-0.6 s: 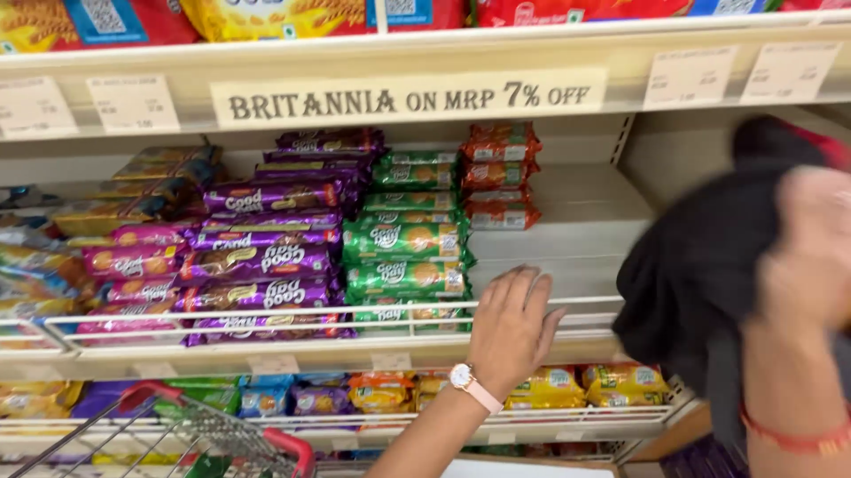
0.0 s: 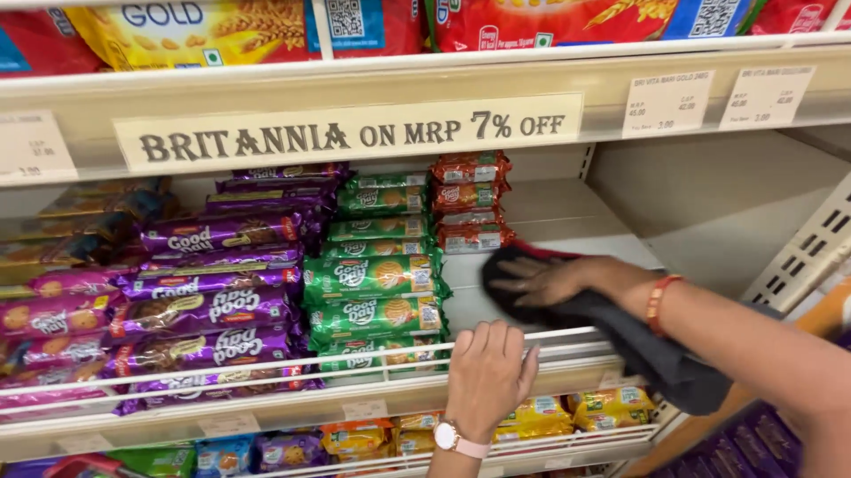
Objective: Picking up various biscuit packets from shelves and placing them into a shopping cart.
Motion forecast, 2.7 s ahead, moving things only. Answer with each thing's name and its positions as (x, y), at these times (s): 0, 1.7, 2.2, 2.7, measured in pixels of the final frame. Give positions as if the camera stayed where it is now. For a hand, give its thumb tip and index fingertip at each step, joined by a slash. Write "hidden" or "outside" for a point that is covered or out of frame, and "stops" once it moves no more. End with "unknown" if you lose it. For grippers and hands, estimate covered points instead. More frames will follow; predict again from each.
black cloth with red trim: (605, 316) (663, 296) (604, 279) (622, 300)
right hand: (524, 306)/(496, 283) (606, 237)/(622, 226) (515, 235)/(512, 222) (566, 223)/(574, 220)

